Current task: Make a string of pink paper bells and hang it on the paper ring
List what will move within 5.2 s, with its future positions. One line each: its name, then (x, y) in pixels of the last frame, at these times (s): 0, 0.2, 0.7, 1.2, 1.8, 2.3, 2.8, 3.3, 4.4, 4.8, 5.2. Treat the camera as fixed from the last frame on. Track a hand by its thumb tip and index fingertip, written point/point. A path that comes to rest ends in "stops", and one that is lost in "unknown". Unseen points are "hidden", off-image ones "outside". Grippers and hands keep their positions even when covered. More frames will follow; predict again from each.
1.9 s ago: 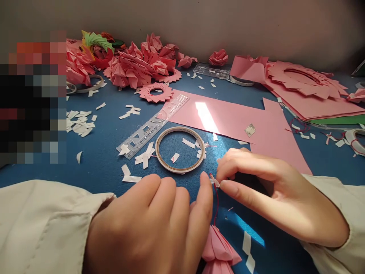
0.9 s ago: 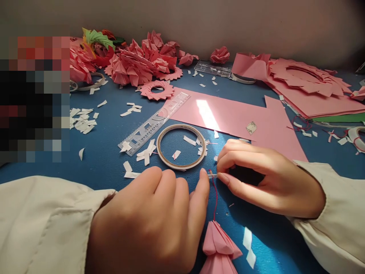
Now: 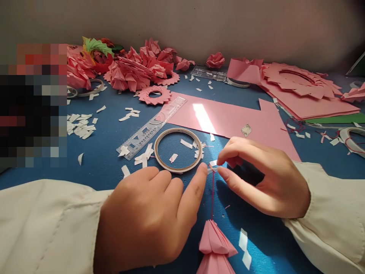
pink paper bells on red string: (216, 253) (217, 247) (225, 262) (222, 256) (221, 249) (221, 250) (220, 249) (220, 252) (220, 253) (220, 251) (219, 249)
left hand: (192, 195)/(206, 168) (186, 187)/(206, 157) (203, 206)/(243, 171) (192, 185)/(227, 164) (187, 174)/(222, 161) (191, 171)/(237, 177) (195, 161)/(223, 169) (225, 184)/(223, 196) (220, 185)/(218, 197) (220, 180)/(216, 193) (216, 174)/(216, 190)
right hand: (221, 169)/(219, 167) (229, 166)/(216, 159) (233, 167)/(225, 157) (232, 168)/(223, 160) (230, 170)/(229, 170) (231, 172)/(230, 169) (231, 174)/(226, 176) (226, 179)/(224, 182) (229, 187)/(218, 177) (237, 189)/(223, 192) (232, 189)/(227, 187)

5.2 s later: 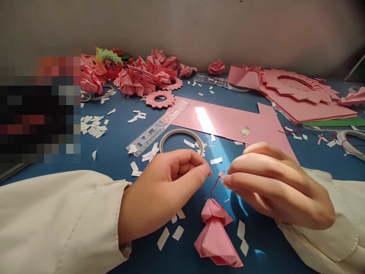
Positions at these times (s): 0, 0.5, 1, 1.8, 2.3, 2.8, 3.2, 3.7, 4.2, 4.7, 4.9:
left hand: (214, 167)/(214, 181) (222, 174)/(222, 188) (217, 180)/(217, 192) (217, 174)/(220, 195) (220, 179)/(218, 188) (212, 191)/(210, 202) (215, 175)/(217, 183) (215, 179)/(217, 186) (208, 186)/(210, 195) (205, 171)/(212, 175) (206, 172)/(214, 176)
right hand: (229, 182)/(225, 179) (231, 187)/(224, 184) (223, 179)/(215, 171) (228, 180)/(222, 178) (227, 180)/(221, 179) (223, 180)/(223, 187) (226, 181)/(217, 172) (226, 179)/(217, 179) (221, 179)/(217, 186) (220, 178)/(210, 163) (220, 176)/(214, 170)

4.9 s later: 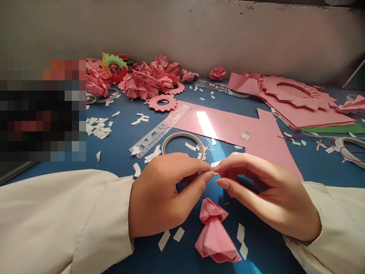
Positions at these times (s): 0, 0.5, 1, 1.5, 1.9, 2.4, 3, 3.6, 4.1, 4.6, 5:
pink paper bells on red string: (216, 230) (216, 230) (216, 235) (218, 226) (215, 223) (215, 229) (229, 218) (232, 215) (229, 216) (233, 216) (233, 216)
small pink folded paper ring: (163, 103) (163, 103) (163, 103) (163, 103) (161, 89) (163, 88) (197, 115) (201, 135) (208, 130) (212, 125) (217, 126)
left hand: (208, 174)/(215, 178) (204, 182)/(217, 184) (205, 197)/(217, 212) (181, 153)/(197, 161) (163, 104)/(163, 95) (169, 111)/(169, 101) (181, 142)/(195, 142) (182, 146)/(195, 152) (183, 145)/(202, 147) (205, 147)/(205, 164) (202, 150)/(202, 164)
right hand: (221, 179)/(215, 173) (219, 177)/(219, 177) (219, 186)/(212, 180) (227, 165)/(222, 168) (218, 174)/(215, 165) (222, 163)/(213, 170) (245, 155)/(237, 150) (238, 164)/(237, 133) (240, 172)/(230, 146) (244, 185)/(231, 150) (247, 200)/(231, 156)

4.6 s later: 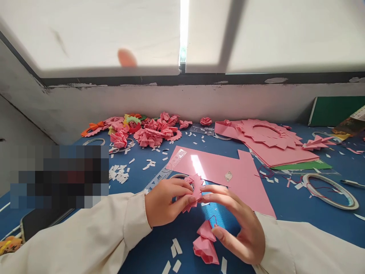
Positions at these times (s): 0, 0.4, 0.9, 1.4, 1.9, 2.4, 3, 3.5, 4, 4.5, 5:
small pink folded paper ring: (190, 191) (192, 192) (193, 195) (196, 195) (198, 192) (197, 189) (192, 183) (192, 186) stops
left hand: (194, 195)/(196, 206) (192, 197)/(193, 206) (195, 201)/(195, 210) (199, 206)/(201, 213) (199, 203)/(204, 207) (200, 197)/(204, 198) (199, 195)/(199, 194) (200, 196)/(199, 197) (200, 196)/(198, 199) stops
right hand: (214, 222)/(205, 199) (214, 232)/(204, 204) (216, 229)/(205, 201) (215, 221)/(207, 196) (211, 207)/(210, 204) (214, 204)/(205, 201) (210, 201)/(207, 201) (209, 198)/(208, 195) (208, 200)/(207, 199) (207, 201)/(205, 198) (212, 203)/(207, 201)

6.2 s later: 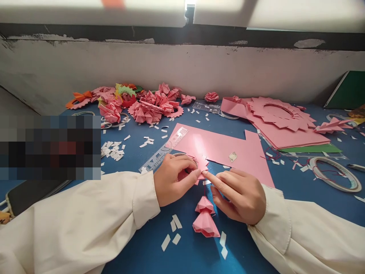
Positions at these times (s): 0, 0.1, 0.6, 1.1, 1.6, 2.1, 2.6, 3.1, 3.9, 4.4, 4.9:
small pink folded paper ring: (192, 166) (192, 166) (188, 168) (189, 168) (195, 163) (194, 161) (198, 161) (206, 159) (216, 165) (216, 164) (215, 162)
left hand: (200, 170)/(200, 176) (200, 170)/(199, 178) (195, 172)/(192, 176) (197, 173)/(193, 176) (202, 179)/(199, 172) (203, 182)/(199, 173) (204, 180)/(201, 171) (205, 179)/(209, 173) (207, 173)/(199, 183) (220, 180)/(206, 186) (218, 182)/(213, 189)
right hand: (214, 187)/(201, 172) (211, 188)/(200, 174) (215, 190)/(203, 178) (209, 187)/(199, 177) (209, 181)/(206, 186) (208, 187)/(217, 204) (210, 181)/(214, 190) (209, 178)/(213, 189) (208, 184)/(215, 194) (209, 183)/(219, 195) (209, 184)/(219, 194)

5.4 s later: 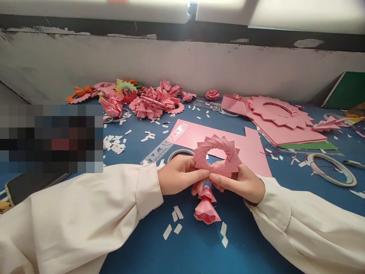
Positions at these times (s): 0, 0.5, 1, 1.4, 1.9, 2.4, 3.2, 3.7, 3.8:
small pink folded paper ring: (217, 156) (216, 155) (220, 159) (223, 162) (225, 159) (226, 156) stops
left hand: (218, 174)/(209, 184) (215, 172)/(204, 190) (223, 174)/(206, 199) (222, 169)/(211, 200) (222, 173)/(208, 193) (211, 172)/(209, 188) (223, 171)/(206, 186) stops
right hand: (210, 177)/(213, 185) (210, 173)/(216, 186) (212, 179)/(216, 188) (211, 181)/(208, 194) (210, 178)/(209, 190) unknown

